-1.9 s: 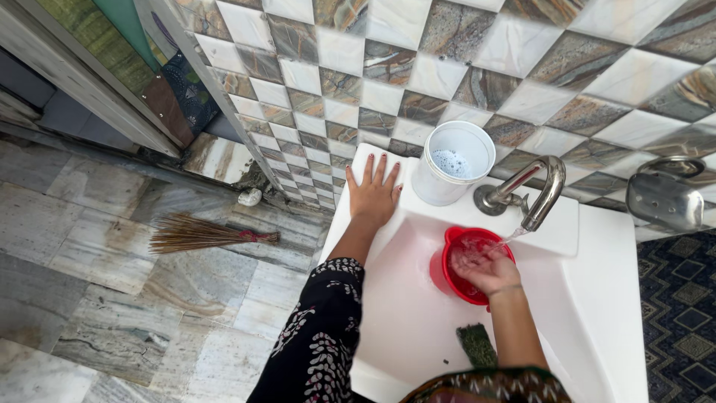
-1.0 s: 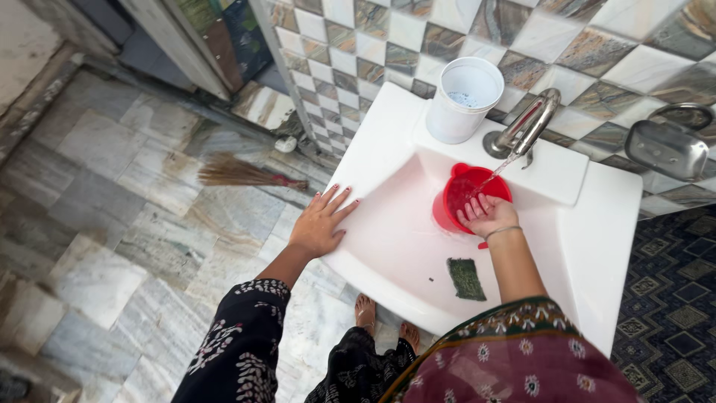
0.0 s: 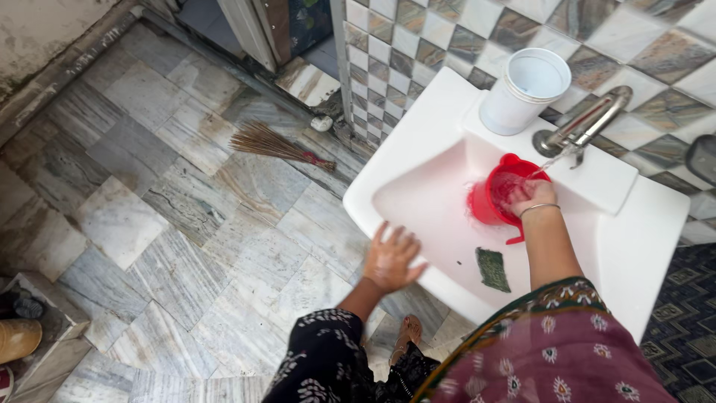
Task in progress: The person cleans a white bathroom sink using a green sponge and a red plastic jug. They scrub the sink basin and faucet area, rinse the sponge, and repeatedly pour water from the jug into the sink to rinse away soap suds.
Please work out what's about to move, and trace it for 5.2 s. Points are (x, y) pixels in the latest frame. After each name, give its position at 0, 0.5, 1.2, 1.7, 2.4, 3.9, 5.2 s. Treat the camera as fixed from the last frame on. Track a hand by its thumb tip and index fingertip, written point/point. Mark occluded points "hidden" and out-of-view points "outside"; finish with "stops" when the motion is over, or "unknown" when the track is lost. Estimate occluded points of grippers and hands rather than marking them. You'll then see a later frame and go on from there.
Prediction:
red plastic jug: (506, 194) (506, 194) (506, 194) (506, 194) (506, 194) (506, 194) (532, 304)
green sponge scrub pad: (492, 269) (492, 269) (506, 285) (498, 278) (517, 269) (542, 109) (542, 109)
left hand: (428, 264)/(419, 242) (418, 239)/(416, 225) (426, 263)/(427, 251) (434, 268)/(438, 254) (453, 273)/(452, 249) (448, 226)/(451, 203) (413, 220)/(422, 202)
right hand: (527, 181)/(521, 176) (499, 205)/(484, 208) (516, 314)/(522, 305) (499, 288)/(503, 282) (530, 253)/(515, 252) (527, 179)/(512, 172) (550, 326)/(544, 306)

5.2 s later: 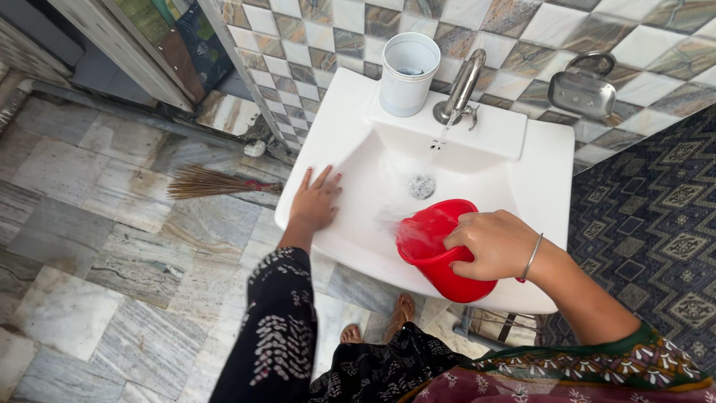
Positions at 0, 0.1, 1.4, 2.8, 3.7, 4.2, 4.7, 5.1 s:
red plastic jug: (445, 251) (426, 263) (519, 390) (655, 268) (636, 251) (443, 196) (419, 166) (419, 166)
left hand: (336, 208)/(340, 188) (339, 215)/(339, 200) (430, 292)/(438, 270) (525, 146)/(511, 116) (547, 314)/(560, 297) (432, 232)/(424, 202) (417, 203)/(413, 195) (419, 199)/(412, 193)
right hand: (459, 266)/(453, 250) (445, 285)/(443, 271) (524, 398)/(529, 399) (631, 257)/(646, 267) (627, 233)/(632, 235) (460, 218)/(448, 212) (454, 131)/(465, 101) (463, 108)/(467, 112)

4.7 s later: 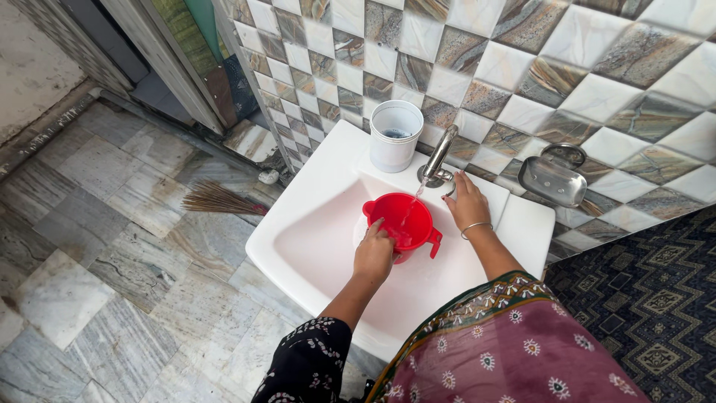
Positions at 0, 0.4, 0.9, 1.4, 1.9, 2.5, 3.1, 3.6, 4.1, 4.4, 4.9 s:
left hand: (394, 259)/(392, 251) (399, 257)/(394, 249) (397, 257)/(395, 246) (386, 256)/(391, 251) (377, 226)/(388, 225) (435, 140)/(447, 164) (428, 140)/(439, 169) (434, 139)/(440, 165) (429, 142)/(439, 169) (428, 138)/(436, 163) (432, 144)/(440, 158)
right hand: (444, 199)/(458, 173) (455, 178)/(460, 183) (456, 175)/(457, 185) (425, 224)/(418, 224) (428, 214)/(428, 212) (455, 125)/(444, 137) (458, 121)/(450, 146) (440, 132)/(440, 143) (450, 122)/(443, 144) (456, 130)/(446, 149) (459, 120)/(448, 147)

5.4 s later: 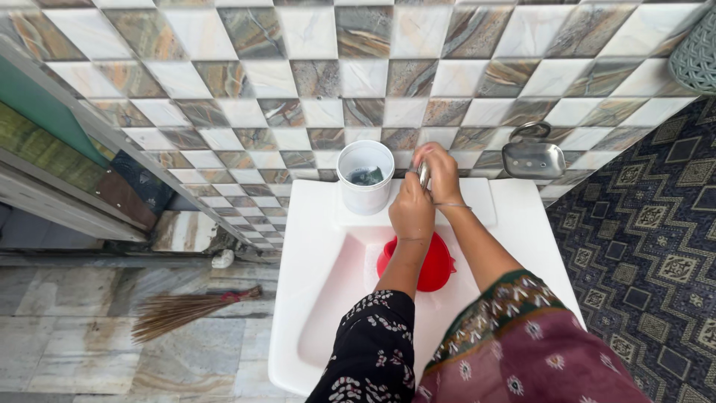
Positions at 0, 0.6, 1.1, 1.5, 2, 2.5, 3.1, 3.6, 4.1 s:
red plastic jug: (423, 262) (423, 262) (423, 262) (423, 262) (423, 262) (423, 262) (410, 256) (437, 263) (445, 267)
left hand: (421, 182)/(415, 177) (438, 187)/(431, 192) (486, 182)/(486, 187) (504, 162)/(511, 163) (502, 155)/(511, 166) (506, 173)/(501, 176) (441, 289)/(432, 278) (430, 295)/(435, 294) (436, 296)/(430, 276)
right hand: (425, 149)/(417, 163) (422, 131)/(416, 160) (529, 163)/(543, 138) (545, 179)/(554, 154) (536, 183)/(533, 162) (512, 179)/(510, 170) (486, 220)/(490, 187) (447, 190)/(447, 167) (455, 219)/(442, 218)

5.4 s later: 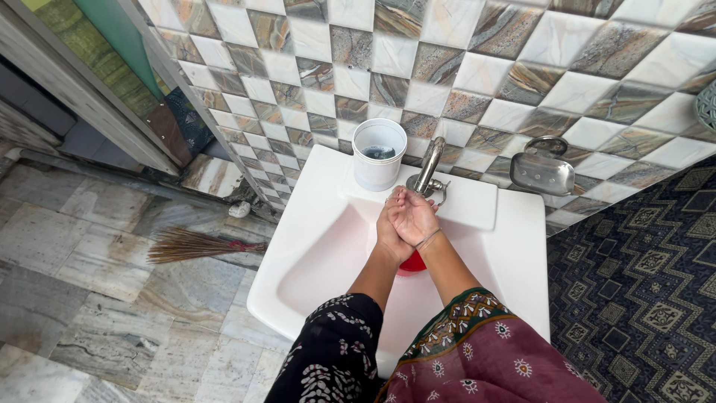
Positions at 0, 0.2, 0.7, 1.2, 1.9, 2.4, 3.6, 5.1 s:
red plastic jug: (412, 257) (412, 257) (412, 257) (412, 257) (412, 257) (412, 257) (465, 244) (549, 302)
left hand: (395, 201)/(410, 190) (384, 206)/(412, 200) (387, 204)/(415, 206) (373, 194)/(407, 191) (415, 211)/(419, 203) (419, 225)/(415, 212) (412, 193)/(420, 198) (451, 195)/(461, 197)
right hand: (405, 189)/(405, 194) (400, 185)/(400, 203) (392, 194)/(387, 203) (397, 219)/(388, 200) (408, 230)/(396, 205) (404, 233)/(396, 209) (464, 217)/(469, 216) (538, 272)/(561, 269)

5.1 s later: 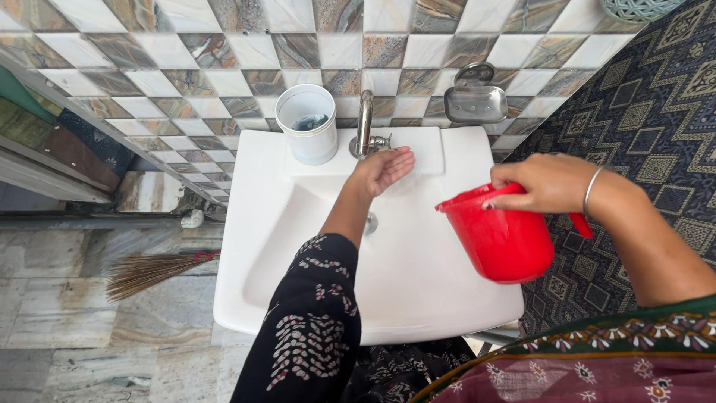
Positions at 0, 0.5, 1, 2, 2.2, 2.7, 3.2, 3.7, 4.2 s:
red plastic jug: (499, 233) (496, 279) (501, 249) (468, 231) (459, 240) (461, 242) (456, 244) (451, 238) (448, 234)
left hand: (396, 151)/(407, 151) (365, 159)/(378, 156) (434, 306)/(441, 285) (366, 304)/(370, 283) (296, 293)/(292, 270) (433, 304)/(424, 286) (303, 302)/(299, 294) (261, 291)/(236, 268) (262, 204)/(230, 188)
right hand: (487, 206)/(508, 198) (474, 220)/(484, 239) (523, 212)/(519, 225) (480, 266)/(475, 257) (478, 269)/(473, 262) (487, 261)/(489, 254) (469, 268)/(477, 265) (460, 269)/(471, 264) (457, 270)/(468, 264)

